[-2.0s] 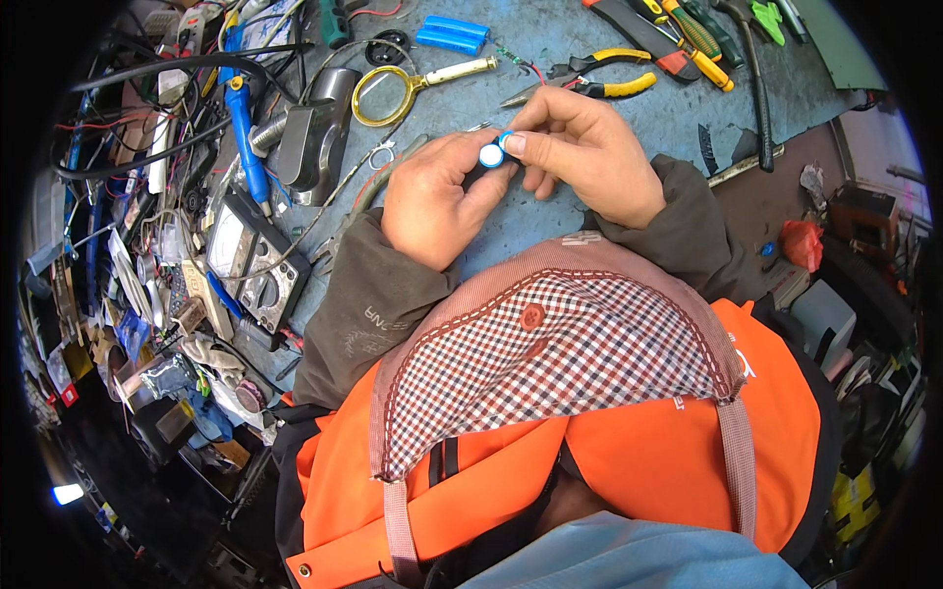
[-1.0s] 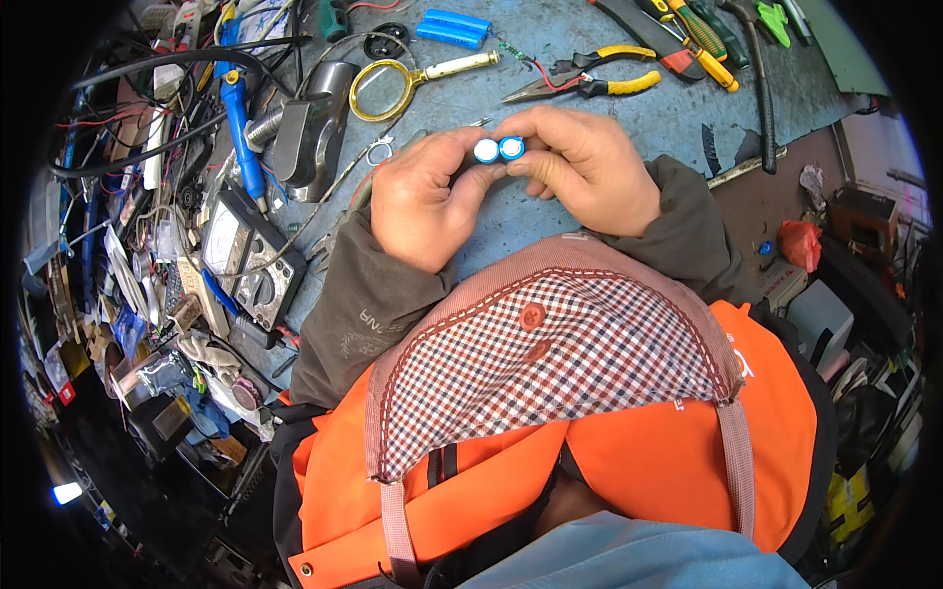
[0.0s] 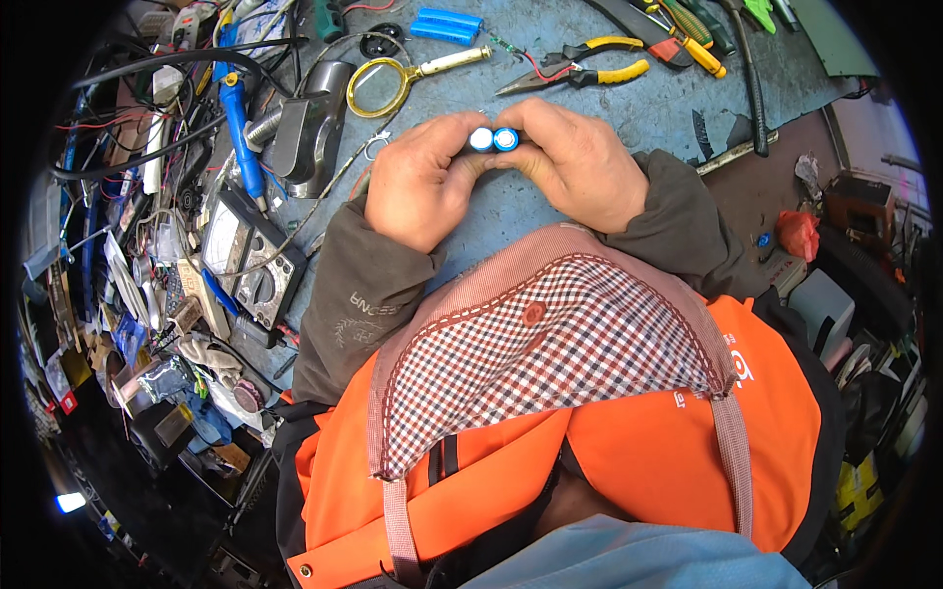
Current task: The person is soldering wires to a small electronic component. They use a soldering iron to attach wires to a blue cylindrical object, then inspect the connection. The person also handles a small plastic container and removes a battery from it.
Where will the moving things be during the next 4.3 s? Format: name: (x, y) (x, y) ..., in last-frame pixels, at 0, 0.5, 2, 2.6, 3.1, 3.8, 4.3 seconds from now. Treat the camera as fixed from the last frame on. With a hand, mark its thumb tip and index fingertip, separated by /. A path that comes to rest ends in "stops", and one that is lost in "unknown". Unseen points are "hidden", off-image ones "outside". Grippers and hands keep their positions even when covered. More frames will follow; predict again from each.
left hand: (489, 159)/(489, 127) (493, 167)/(485, 135) (505, 172)/(489, 136) (496, 172)/(491, 135) (493, 175)/(488, 138) (492, 173)/(493, 142) (486, 181)/(488, 145)
right hand: (502, 158)/(503, 127) (516, 160)/(504, 127) (515, 157)/(498, 131) (515, 159)/(499, 126) (517, 161)/(509, 137) stops

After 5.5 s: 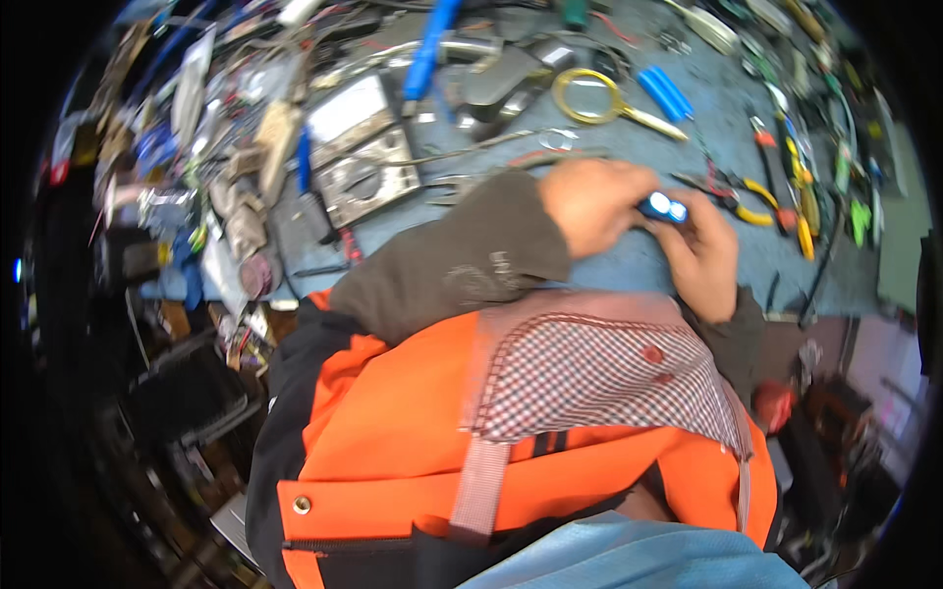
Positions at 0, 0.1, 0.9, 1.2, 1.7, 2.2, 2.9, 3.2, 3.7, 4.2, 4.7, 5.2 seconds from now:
left hand: (640, 223)/(653, 199) (640, 224)/(656, 197) (590, 162)/(608, 126) (517, 80)/(517, 52) (630, 231)/(659, 236) (639, 305)/(687, 309) (610, 267)/(684, 286) (606, 263)/(681, 282) (561, 257)/(620, 243) (542, 269)/(590, 251) (535, 324)/(585, 263) (521, 327)/(578, 268)
right hand: (660, 227)/(665, 207) (657, 227)/(663, 204) (714, 252)/(726, 235) (736, 256)/(745, 253) (735, 247)/(740, 243) (726, 265)/(729, 263) (640, 572)/(658, 582) (595, 582)/(603, 587) (583, 579)/(597, 578) (582, 577)/(593, 579) (567, 574)/(577, 576) (573, 570)/(583, 571)

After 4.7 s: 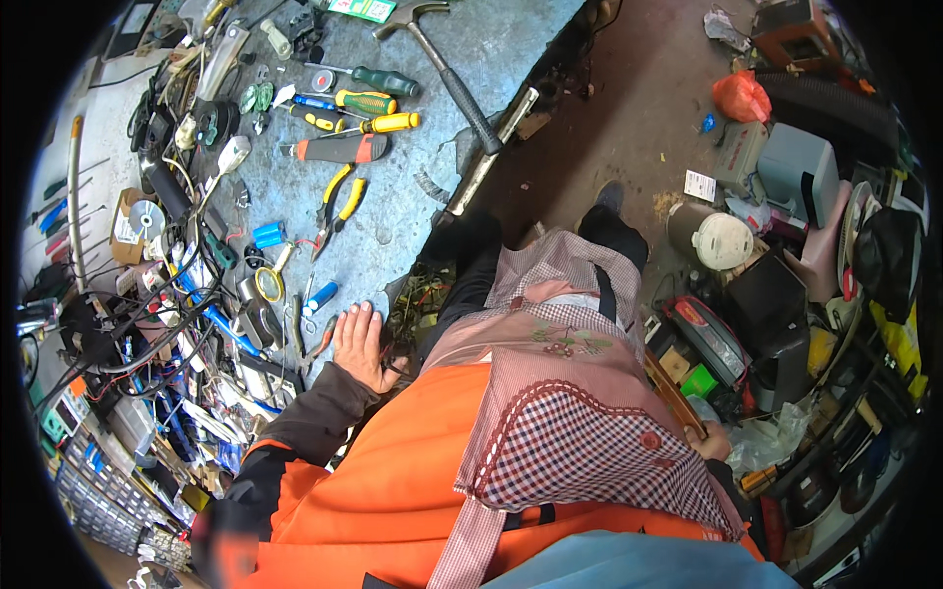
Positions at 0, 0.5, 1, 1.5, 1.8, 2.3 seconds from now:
left hand: (401, 360)/(375, 315) (404, 364)/(379, 317) (406, 354)/(391, 309) (417, 341)/(409, 314) (419, 340)/(414, 317) (424, 313)/(417, 292)
right hand: (689, 434)/(701, 429) (684, 430)/(698, 422) (690, 420)/(704, 413) (418, 238)/(417, 231) (429, 238)/(431, 230) (444, 223)/(447, 214)

